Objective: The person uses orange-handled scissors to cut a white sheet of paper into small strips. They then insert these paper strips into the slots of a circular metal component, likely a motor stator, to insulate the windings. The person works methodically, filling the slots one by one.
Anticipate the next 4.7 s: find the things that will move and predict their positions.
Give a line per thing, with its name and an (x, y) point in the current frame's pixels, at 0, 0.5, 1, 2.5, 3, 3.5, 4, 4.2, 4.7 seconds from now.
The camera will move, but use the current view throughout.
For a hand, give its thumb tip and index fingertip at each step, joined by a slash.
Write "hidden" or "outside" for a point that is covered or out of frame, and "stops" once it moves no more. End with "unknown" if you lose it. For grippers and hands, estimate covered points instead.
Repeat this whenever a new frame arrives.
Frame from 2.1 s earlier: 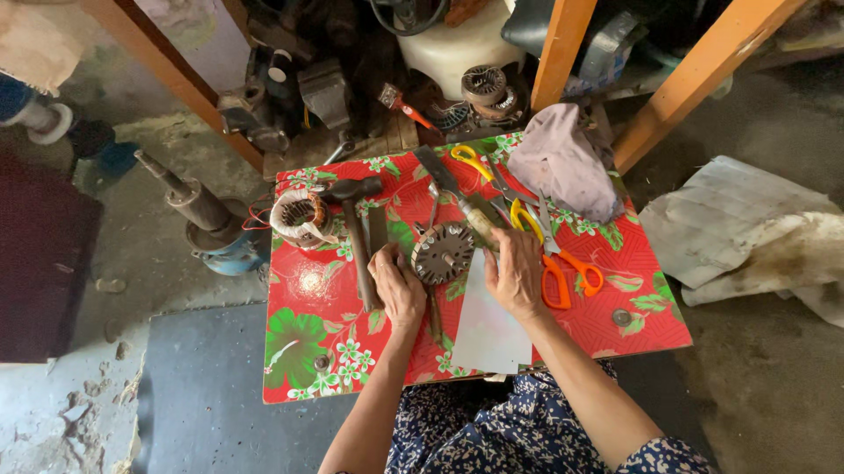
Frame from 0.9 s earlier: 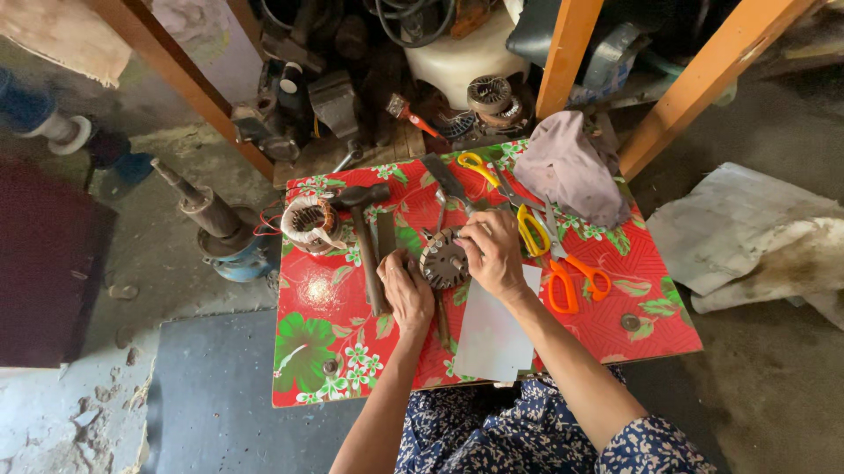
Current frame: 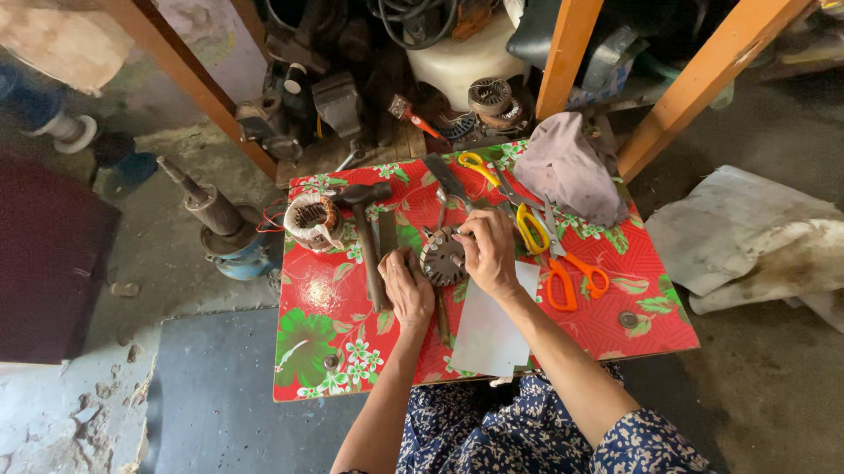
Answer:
small white paper strip: hidden (466, 240) (463, 258) (474, 260) (471, 261) (467, 262) (471, 265) (469, 264) (461, 259)
left hand: (412, 257)/(408, 251) (410, 260)/(402, 249) (454, 251)/(467, 262) (465, 259)/(472, 254) (457, 257)/(469, 256) (454, 257)/(465, 257) (463, 267)/(466, 260) (459, 265)/(462, 263) (457, 258)/(458, 254)
right hand: (458, 234)/(466, 229) (468, 243)/(470, 243) (484, 270)/(481, 262) (475, 269)/(481, 259) (470, 269)/(477, 255) (476, 268)/(476, 259) (478, 268)/(477, 264) (473, 267)/(477, 265) (464, 263)/(463, 262)

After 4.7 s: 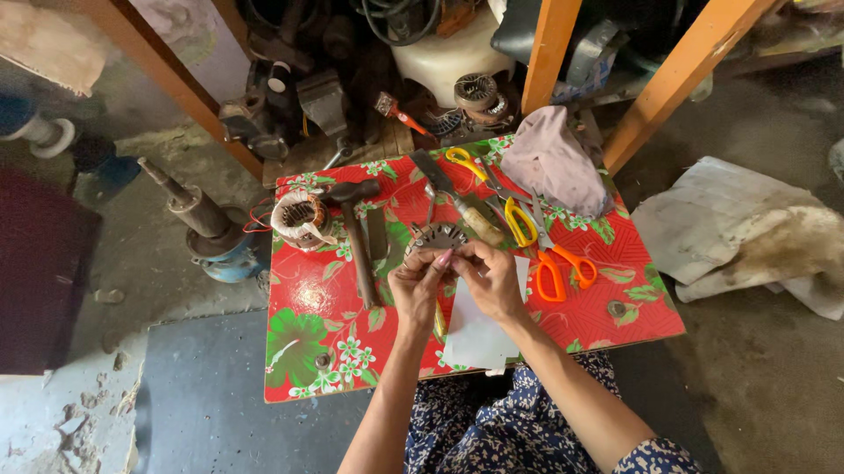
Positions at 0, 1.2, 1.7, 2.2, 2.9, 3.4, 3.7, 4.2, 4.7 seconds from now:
small white paper strip: (450, 255) (435, 230) (437, 230) (436, 228) (433, 231) (442, 231) (436, 230) stops
left hand: (445, 255)/(447, 250) (406, 257)/(408, 245) stops
right hand: (453, 260)/(452, 258) (439, 229)/(448, 231) (438, 229)/(448, 232) (436, 225)/(447, 230) (437, 229)/(449, 234) (448, 215)/(454, 224) (440, 233)/(435, 219) (442, 232)/(437, 219) (434, 231)/(433, 215)

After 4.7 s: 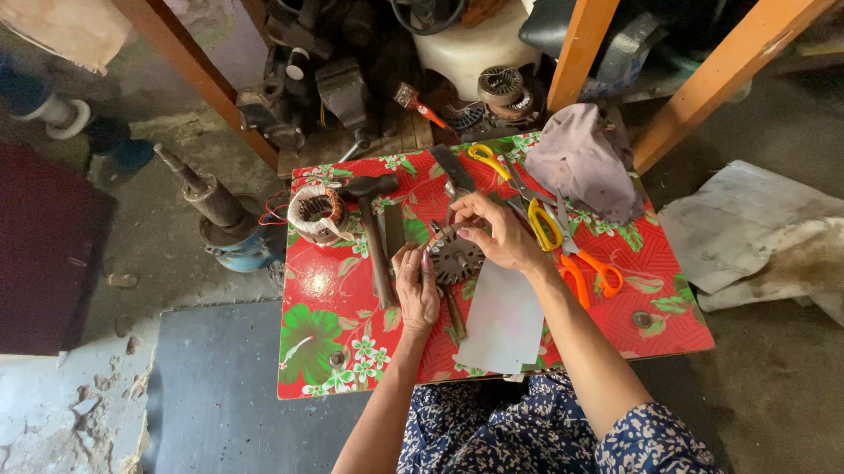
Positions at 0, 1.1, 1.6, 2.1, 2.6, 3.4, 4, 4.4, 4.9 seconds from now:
small white paper strip: (456, 230) (460, 231) (459, 232) (462, 233) (461, 233) (463, 232) (475, 232) stops
right hand: (458, 231)/(457, 213) (461, 240)/(457, 200) (459, 240)/(456, 198) (462, 244)/(454, 204) (460, 243)/(448, 199) (460, 247)/(458, 187) (478, 238)/(472, 200) (477, 240)/(472, 199) (470, 240)/(482, 230)

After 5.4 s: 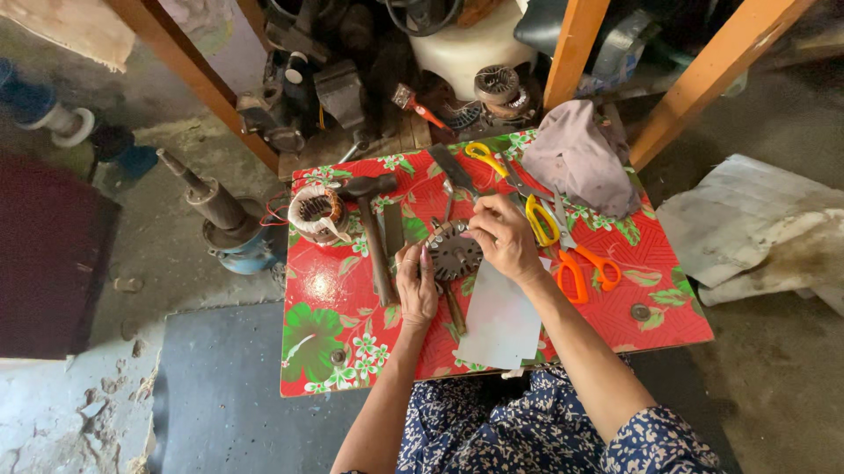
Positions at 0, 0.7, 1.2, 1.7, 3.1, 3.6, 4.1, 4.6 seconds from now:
small white paper strip: (466, 230) (478, 232) (474, 244) (477, 249) (486, 261) (485, 271) (490, 265) (480, 269)
left hand: (426, 252)/(426, 239) (425, 253)/(417, 233) (476, 255)/(471, 254) (467, 247)/(470, 261) (479, 257)/(480, 250) (481, 274)/(481, 274) (482, 275)/(486, 277) (475, 276)/(475, 265)
right hand: (465, 233)/(475, 227) (482, 233)/(489, 233) (476, 256)/(485, 254) (487, 245)/(483, 236) (493, 262)/(478, 251) (491, 275)/(482, 265) (500, 275)/(493, 261) (489, 287)/(487, 259)

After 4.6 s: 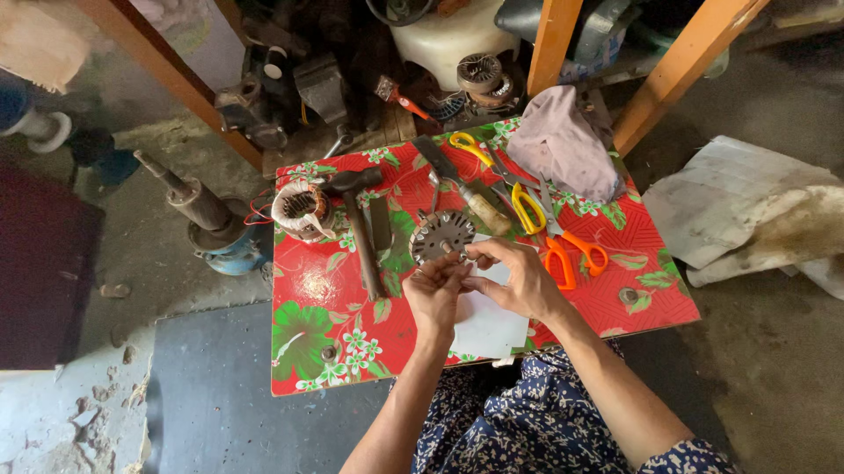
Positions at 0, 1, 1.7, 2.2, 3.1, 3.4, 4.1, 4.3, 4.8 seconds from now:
small white paper strip: (466, 261) (468, 261) (464, 268) (449, 257) (454, 218) stops
left hand: (461, 268)/(460, 257) (461, 260)/(464, 254) (456, 268)/(459, 264) (442, 255)/(447, 258) (406, 247)/(402, 230) (410, 242)/(410, 230) stops
right hand: (475, 279)/(472, 251) (475, 262)/(471, 252) (469, 271)/(469, 270) (453, 266)/(451, 258) (462, 217)/(460, 215) (460, 214)/(462, 213) (458, 211)/(463, 214) (454, 212)/(461, 214) (462, 204)/(463, 202)

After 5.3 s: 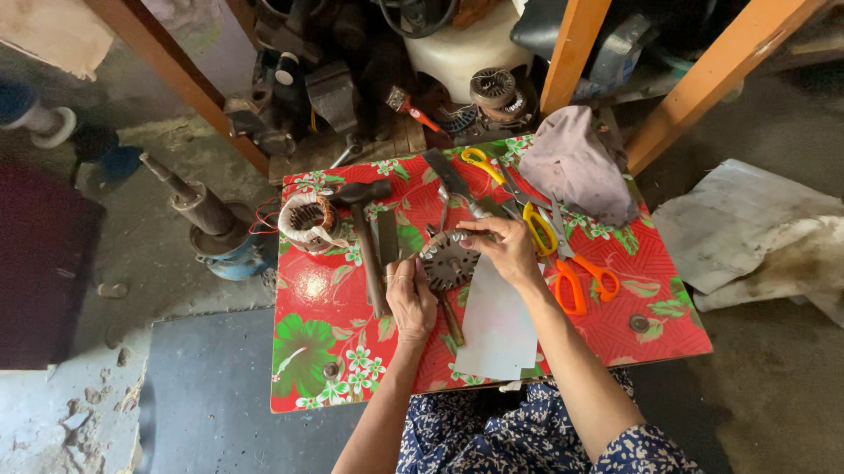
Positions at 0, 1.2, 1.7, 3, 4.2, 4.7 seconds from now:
round slotted metal stator: (450, 259) (451, 261) (451, 262) (454, 260) (469, 252) (467, 251)
left hand: (417, 262)/(418, 255) (418, 264)/(419, 255) (419, 264)/(420, 257) (423, 263)/(424, 247) (437, 265)/(439, 234) (437, 261)/(428, 235)
right hand: (463, 243)/(462, 225) (469, 246)/(460, 212) (467, 242)/(465, 208) (496, 224)/(501, 207) (504, 231)/(502, 213) (505, 235)/(503, 216)

